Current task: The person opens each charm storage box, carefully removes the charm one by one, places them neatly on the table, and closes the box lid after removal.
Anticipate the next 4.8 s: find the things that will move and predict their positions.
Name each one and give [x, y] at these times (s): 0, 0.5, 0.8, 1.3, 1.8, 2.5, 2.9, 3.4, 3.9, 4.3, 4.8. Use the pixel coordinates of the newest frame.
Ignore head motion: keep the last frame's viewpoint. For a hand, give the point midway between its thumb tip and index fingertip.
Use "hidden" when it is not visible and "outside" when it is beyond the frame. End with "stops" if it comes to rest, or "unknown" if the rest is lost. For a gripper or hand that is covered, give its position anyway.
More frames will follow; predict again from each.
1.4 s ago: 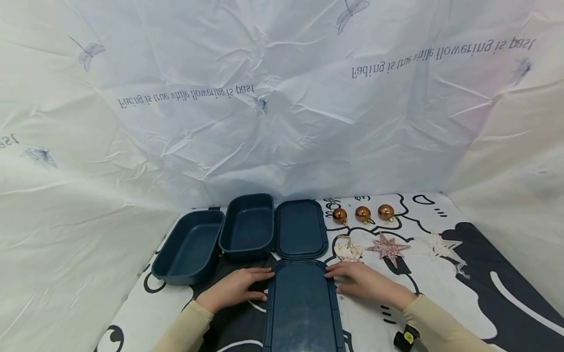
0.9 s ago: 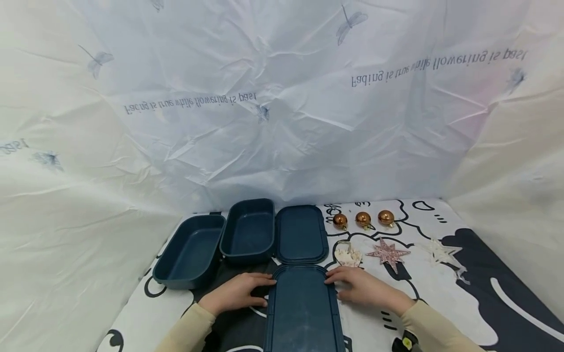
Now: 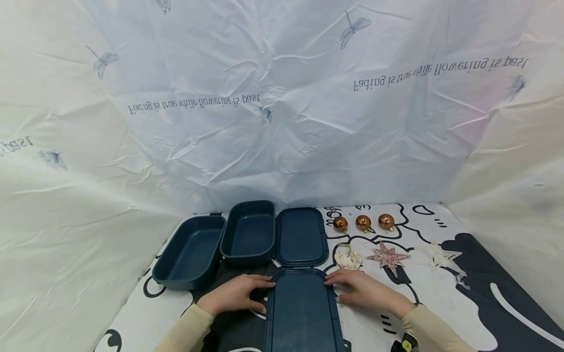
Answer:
large dark teal lid: [303, 314] [303, 314] [308, 316] [308, 316] [308, 317] [308, 314] [307, 307] [306, 289] [301, 263] [287, 230] [252, 217]
right hand: [331, 294] [331, 296] [329, 295] [328, 287] [327, 281] [329, 275] [330, 264] [328, 237] [329, 216] [320, 215] [287, 215]

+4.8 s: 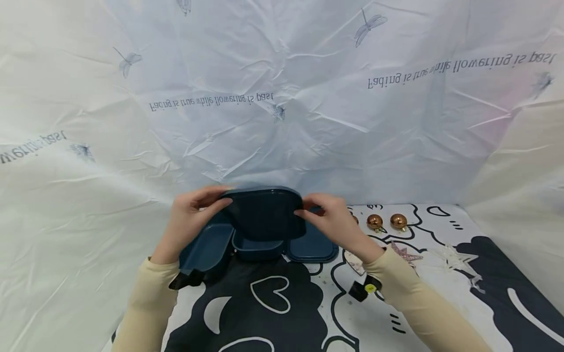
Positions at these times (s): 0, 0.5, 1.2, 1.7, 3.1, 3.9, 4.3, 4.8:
large dark teal lid: [264, 212] [221, 219] [201, 239] [201, 247] [206, 239] stops
left hand: [229, 199] [187, 222] [161, 256] [169, 276] [180, 264] [178, 259] stops
right hand: [297, 211] [252, 222] [221, 249] [218, 259] [219, 254] [210, 267] stops

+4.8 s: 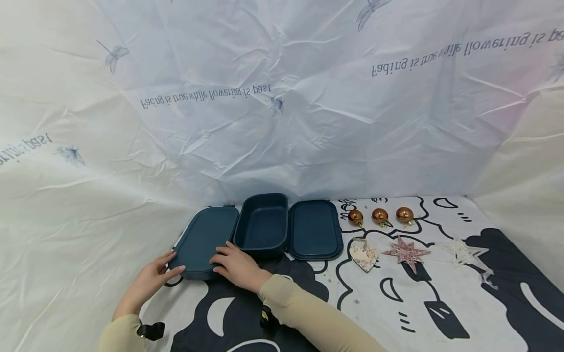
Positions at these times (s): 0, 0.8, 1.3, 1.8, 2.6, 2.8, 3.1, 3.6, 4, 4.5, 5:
large dark teal lid: [204, 240] [207, 240] [207, 239] [200, 254] stops
left hand: [179, 262] [179, 262] [180, 256] [211, 233] [285, 218] [297, 222] [308, 233] [313, 249] [313, 253] [313, 250] [315, 241]
right hand: [211, 269] [212, 269] [219, 265] [249, 250] [322, 222] [332, 227] [333, 241] [335, 260] [336, 260] [336, 250] [338, 239]

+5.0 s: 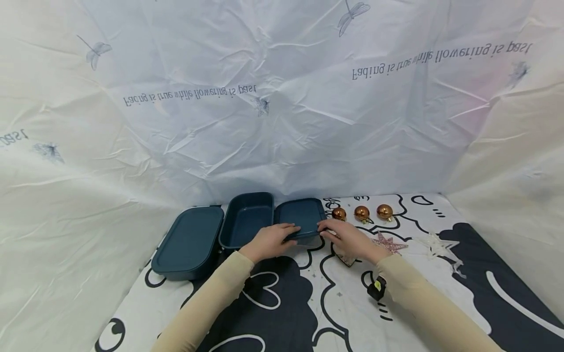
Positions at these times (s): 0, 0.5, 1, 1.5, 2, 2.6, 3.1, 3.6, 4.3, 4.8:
dark teal rectangular lid: [300, 217] [300, 213] [304, 215] [298, 208] [277, 200] [247, 192] [240, 200] [242, 209] [245, 214] [247, 219]
left hand: [300, 237] [301, 222] [302, 209] [292, 191] [268, 164] [218, 160] [212, 186] [215, 196] [225, 203] [227, 209]
right hand: [322, 236] [325, 219] [327, 215] [321, 221] [303, 220] [277, 220] [270, 217] [266, 220] [268, 223] [269, 227]

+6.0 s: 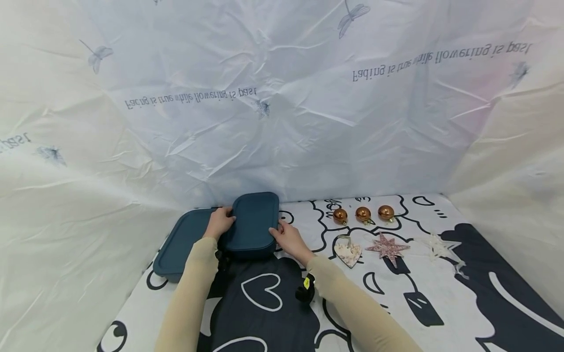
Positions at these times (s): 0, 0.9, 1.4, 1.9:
dark teal rectangular lid: [251, 222] [255, 229] [254, 235] hidden
dark teal storage box: [248, 255] [253, 265] [250, 268] hidden
left hand: [233, 212] [236, 221] [235, 227] unknown
right hand: [275, 225] [278, 232] [278, 237] unknown

